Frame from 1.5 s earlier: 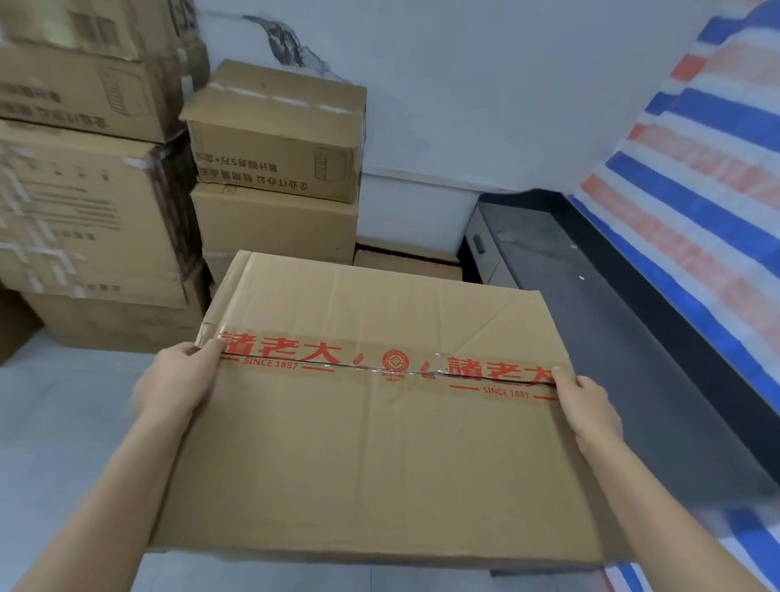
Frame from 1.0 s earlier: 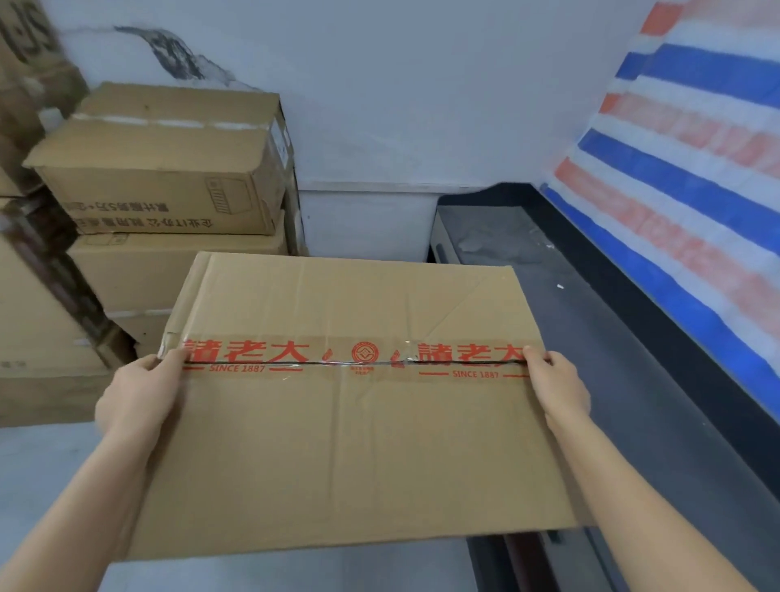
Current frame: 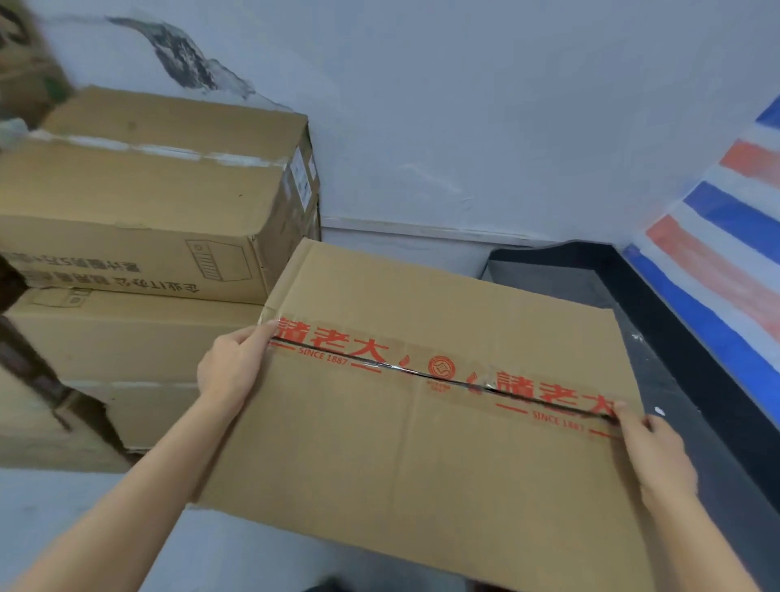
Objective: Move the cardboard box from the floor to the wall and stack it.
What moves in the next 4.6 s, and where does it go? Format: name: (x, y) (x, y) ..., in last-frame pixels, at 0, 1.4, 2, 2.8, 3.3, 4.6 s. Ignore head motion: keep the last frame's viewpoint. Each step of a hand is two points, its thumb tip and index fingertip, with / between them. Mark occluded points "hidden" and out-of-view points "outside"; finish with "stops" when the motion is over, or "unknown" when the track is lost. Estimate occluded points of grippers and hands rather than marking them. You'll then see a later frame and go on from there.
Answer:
large cardboard box with red-lettered tape: (433, 409) (422, 250) (407, 268) (404, 264) (449, 259) hidden
left hand: (283, 310)/(273, 320) (321, 207)/(325, 228) (339, 251)/(313, 238) (370, 248)/(356, 238) (548, 337)/(554, 328) outside
right hand: (621, 396)/(634, 413) (523, 237)/(532, 251) (484, 256)/(501, 251) (471, 300)/(481, 304) (592, 412)/(636, 421) outside

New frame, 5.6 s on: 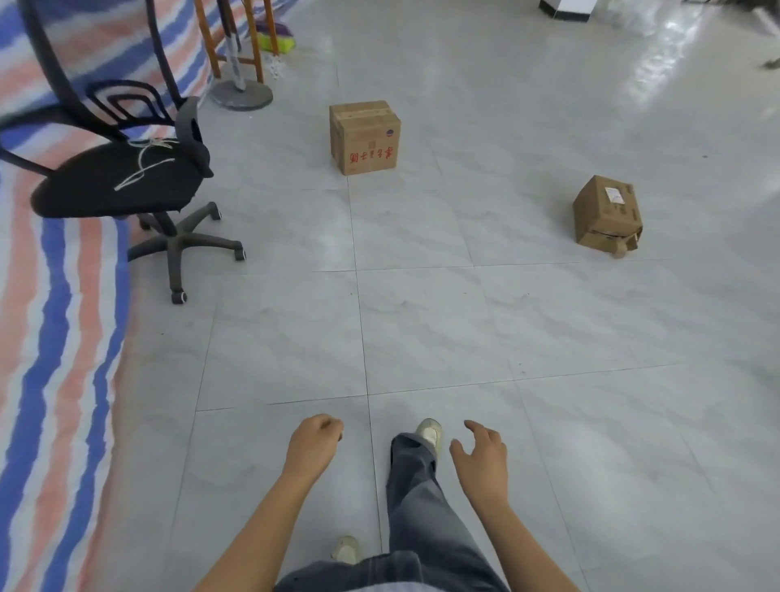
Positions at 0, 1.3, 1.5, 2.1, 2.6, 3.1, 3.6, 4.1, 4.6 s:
Moutai cardboard box with yellow tape: (364, 138) (364, 138) (364, 138) (364, 138) (364, 138) (364, 138) (366, 140) (368, 125) (344, 14)
left hand: (336, 425)/(339, 436) (376, 114)/(381, 115) (378, 129)/(381, 128) (372, 66)/(377, 67) (338, 71)/(341, 76) (338, 71)/(339, 68) (341, 112)/(336, 120) (342, 96)/(341, 100) outside
right hand: (457, 435)/(468, 416) (441, 139)/(447, 138) (435, 131)/(441, 133) (421, 69)/(423, 72) (406, 65)/(409, 71) (392, 74)/(395, 81) (388, 110)/(392, 114) (386, 92)/(388, 96) outside

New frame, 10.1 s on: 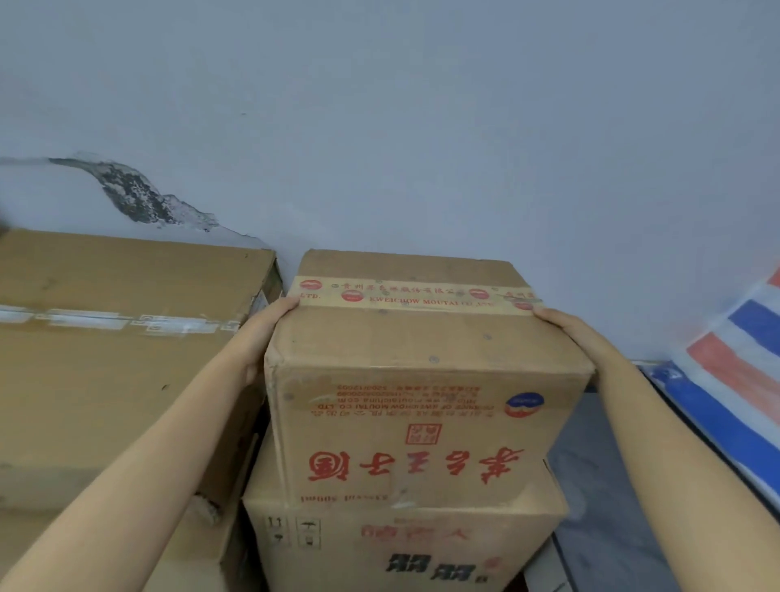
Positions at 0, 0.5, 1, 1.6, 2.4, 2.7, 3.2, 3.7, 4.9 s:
Moutai cardboard box with yellow tape: (417, 378) (415, 378) (406, 391) stops
left hand: (300, 297)/(313, 307) (282, 282)/(286, 280) (400, 421)/(416, 403) unknown
right hand: (531, 310)/(519, 321) (597, 376)/(561, 378) outside unknown

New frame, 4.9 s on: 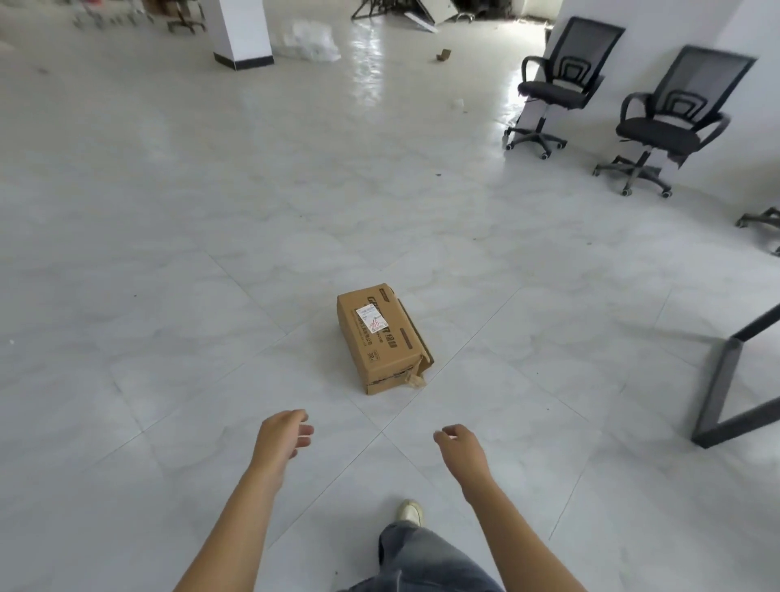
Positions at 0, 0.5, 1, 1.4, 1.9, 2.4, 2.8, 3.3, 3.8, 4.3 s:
open Greener cardboard box with white label: (383, 338) (383, 338) (383, 338) (377, 339) (369, 363) (461, 269) (623, 104) outside hidden hidden
left hand: (303, 415)/(309, 420) (333, 336)/(339, 339) (349, 243)/(348, 240) (375, 274)/(368, 275) (365, 292)/(361, 296) (422, 185)/(419, 195) (504, 40)/(518, 76) outside unknown
right hand: (440, 430)/(444, 426) (441, 338)/(442, 343) (425, 288)/(422, 293) (417, 319)/(416, 328) (416, 343)/(417, 356) (511, 244)/(522, 266) (670, 67)/(676, 76) unknown

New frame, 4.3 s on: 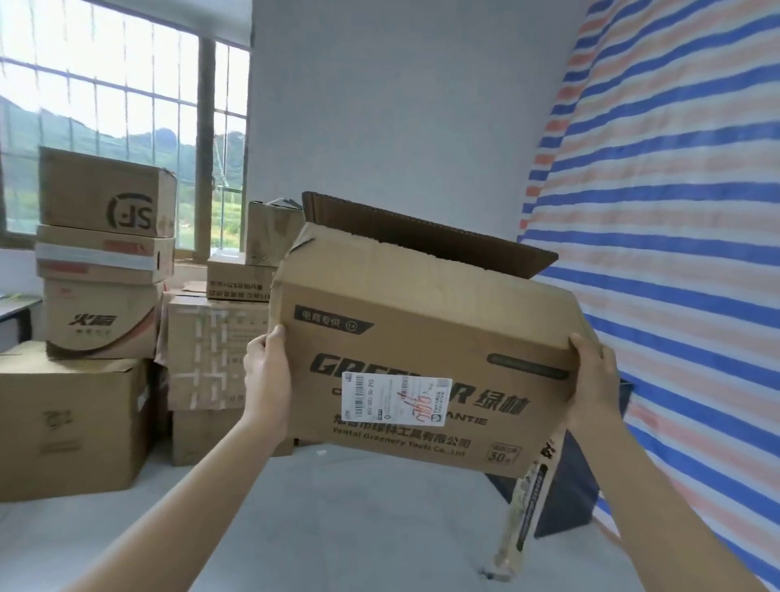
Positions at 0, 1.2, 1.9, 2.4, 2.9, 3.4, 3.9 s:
open Greener cardboard box with white label: (427, 348) (289, 311) (356, 259) (416, 255) (430, 238) (434, 252) (435, 255)
left hand: (266, 321)/(289, 331) (231, 281)/(229, 297) (309, 249)/(308, 252) (381, 248)/(376, 248) (399, 244)/(395, 242) (415, 257)/(405, 252) (415, 267)/(407, 259)
right hand: (572, 330)/(577, 333) (353, 287)/(354, 290) (393, 252)/(395, 252) (450, 253)/(449, 252) (464, 241)/(462, 242) (466, 239)/(470, 241) (460, 257)/(465, 260)

